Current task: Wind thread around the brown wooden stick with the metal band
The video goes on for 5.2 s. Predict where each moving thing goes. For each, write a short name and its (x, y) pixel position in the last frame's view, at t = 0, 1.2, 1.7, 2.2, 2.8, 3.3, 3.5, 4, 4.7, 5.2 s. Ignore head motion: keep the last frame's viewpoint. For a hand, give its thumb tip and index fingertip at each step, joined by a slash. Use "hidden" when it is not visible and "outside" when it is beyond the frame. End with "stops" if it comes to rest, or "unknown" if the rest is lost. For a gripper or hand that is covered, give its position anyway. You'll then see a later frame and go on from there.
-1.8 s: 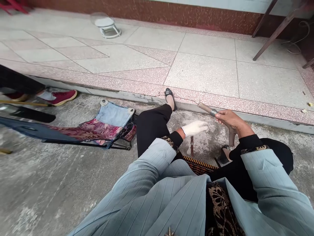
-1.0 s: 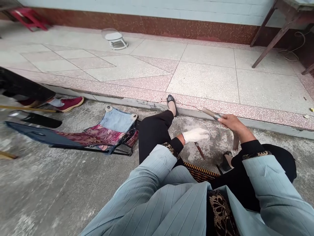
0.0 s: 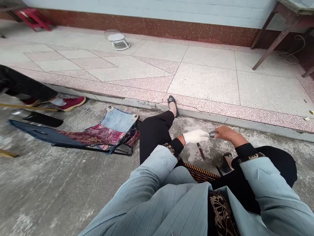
brown wooden stick with metal band: (218, 134) (218, 143) (224, 123) (222, 125) (219, 134) (220, 123) (217, 130) (218, 123) (220, 122) (215, 144)
left hand: (208, 139)/(207, 140) (207, 134)/(206, 135) (203, 121)/(202, 124) (209, 133)/(208, 137) (211, 140)/(207, 142) (210, 138)/(205, 141) (207, 138)/(204, 141) (206, 138)/(202, 140) (209, 138)/(205, 141) (207, 133)/(207, 135)
right hand: (214, 137)/(215, 137) (217, 146)/(218, 147) (219, 122)/(219, 124) (218, 127)/(218, 130) (215, 136)/(217, 136) (215, 122)/(216, 126) (214, 133)/(216, 132) (213, 124)/(215, 126) (215, 123)/(217, 125) (214, 146)/(217, 147)

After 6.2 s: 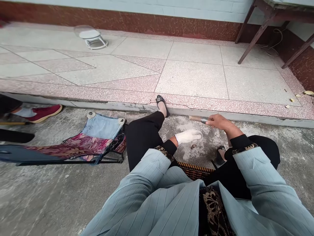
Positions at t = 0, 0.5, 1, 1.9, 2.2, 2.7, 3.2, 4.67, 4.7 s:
brown wooden stick with metal band: (210, 122) (207, 136) (210, 130) (211, 119) (213, 114) (209, 115) (208, 114) (204, 120) (203, 120)
coil of thin wire with brown tie: (195, 138) (192, 137) (193, 137) (194, 137) (194, 135) (191, 134) (192, 133) (192, 123) (192, 123)
left hand: (203, 137)/(198, 141) (200, 133)/(199, 135) (201, 136)/(199, 139) (203, 133)/(201, 137) (201, 129)/(203, 128) (195, 123)/(198, 124) (197, 127)/(198, 121) (196, 119)/(197, 112) (195, 119)/(197, 112)
right hand: (206, 123)/(209, 125) (206, 139)/(207, 139) (208, 133)/(210, 134) (207, 120)/(210, 122) (208, 115)/(209, 116) (206, 117)/(203, 115) (204, 114)/(202, 114) (198, 123)/(199, 120) (198, 123)/(199, 120)

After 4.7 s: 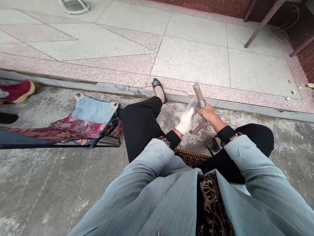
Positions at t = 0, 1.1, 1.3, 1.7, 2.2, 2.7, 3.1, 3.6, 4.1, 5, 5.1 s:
brown wooden stick with metal band: (203, 109) (201, 112) (207, 108) (210, 106) (215, 103) (216, 102) (221, 100) (216, 107) (207, 115) (206, 116) (208, 114)
coil of thin wire with brown tie: (191, 111) (191, 116) (185, 112) (192, 117) (190, 116) (192, 119) (191, 120) (192, 122) (193, 121) (192, 119) (190, 119)
left hand: (195, 107)/(197, 99) (191, 107)/(192, 99) (187, 106)/(189, 100) (199, 111)/(198, 110) (198, 113)/(198, 113) (202, 113)/(201, 112) (198, 114)/(197, 115) (198, 116)/(197, 117) (197, 116)/(194, 115) (196, 114)/(195, 113) (195, 113)/(195, 113)
right hand: (197, 112)/(199, 108) (195, 113)/(199, 110) (198, 109)/(202, 107) (201, 107)/(205, 105) (207, 106)/(209, 101) (206, 104)/(210, 101) (210, 99)/(215, 99) (206, 109)/(208, 105) (198, 118)/(200, 115) (198, 116)/(202, 114) (200, 113)/(204, 111)

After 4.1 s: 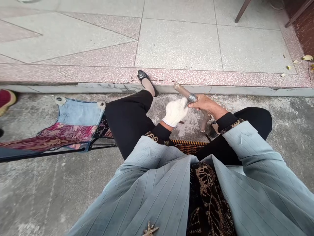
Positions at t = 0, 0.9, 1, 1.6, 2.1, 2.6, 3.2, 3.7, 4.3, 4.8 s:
brown wooden stick with metal band: (197, 102) (197, 103) (198, 101) (215, 86) (215, 86) (211, 111) (206, 104) (200, 96) (203, 115) (203, 102)
left hand: (187, 105)/(185, 104) (186, 102)/(186, 102) (185, 102)/(185, 102) (186, 105)/(187, 106) (187, 102)/(188, 104) (191, 108)/(191, 110) (192, 105)/(190, 107) (191, 102)/(192, 104) (188, 104)/(189, 105) (191, 109)/(190, 112)
right hand: (188, 107)/(190, 103) (188, 104)/(192, 101) (190, 101)/(194, 98) (205, 85)/(208, 85) (208, 88)/(209, 89) (212, 119)/(206, 116) (207, 111)/(196, 105) (196, 98)/(196, 100) (204, 118)/(200, 118) (201, 106)/(201, 106)

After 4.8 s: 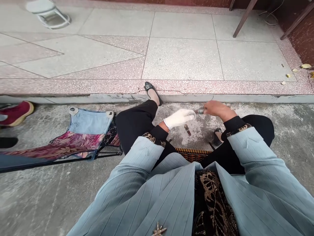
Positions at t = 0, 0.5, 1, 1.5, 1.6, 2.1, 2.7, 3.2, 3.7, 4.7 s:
brown wooden stick with metal band: (207, 111) (212, 95) (205, 102) (203, 112) (212, 91) (201, 120) (200, 124) (203, 104) (205, 101) (207, 99)
coil of thin wire with brown tie: (189, 119) (187, 120) (182, 115) (179, 114) (182, 116) (179, 115) (181, 116) (187, 121) (183, 117) hidden
left hand: (195, 118)/(194, 121) (194, 121)/(193, 123) (191, 112)/(190, 115) (188, 109)/(187, 112) (191, 115)/(190, 117) (188, 110)/(187, 114) (189, 112)/(189, 115) (196, 118)/(196, 122) (192, 113)/(191, 116) unknown
right hand: (205, 114)/(205, 114) (208, 96)/(208, 96) (202, 105)/(198, 105) (202, 115)/(197, 113) (208, 96)/(204, 96) (201, 122)/(197, 121) (202, 128)/(200, 129) (200, 106)/(201, 107) (202, 105)/(199, 106) (204, 102)/(202, 102)

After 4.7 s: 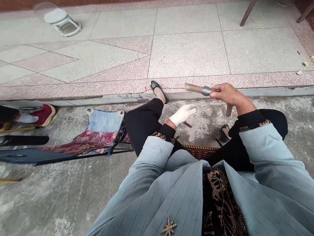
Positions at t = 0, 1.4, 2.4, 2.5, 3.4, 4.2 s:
brown wooden stick with metal band: (213, 93) (215, 93) (208, 104) (207, 108) (215, 96) (214, 95)
right hand: (209, 96)/(208, 96) (211, 98)/(207, 99) (204, 108)/(196, 104) (203, 110)/(194, 104) (210, 99)/(205, 98) (210, 99)/(205, 97)

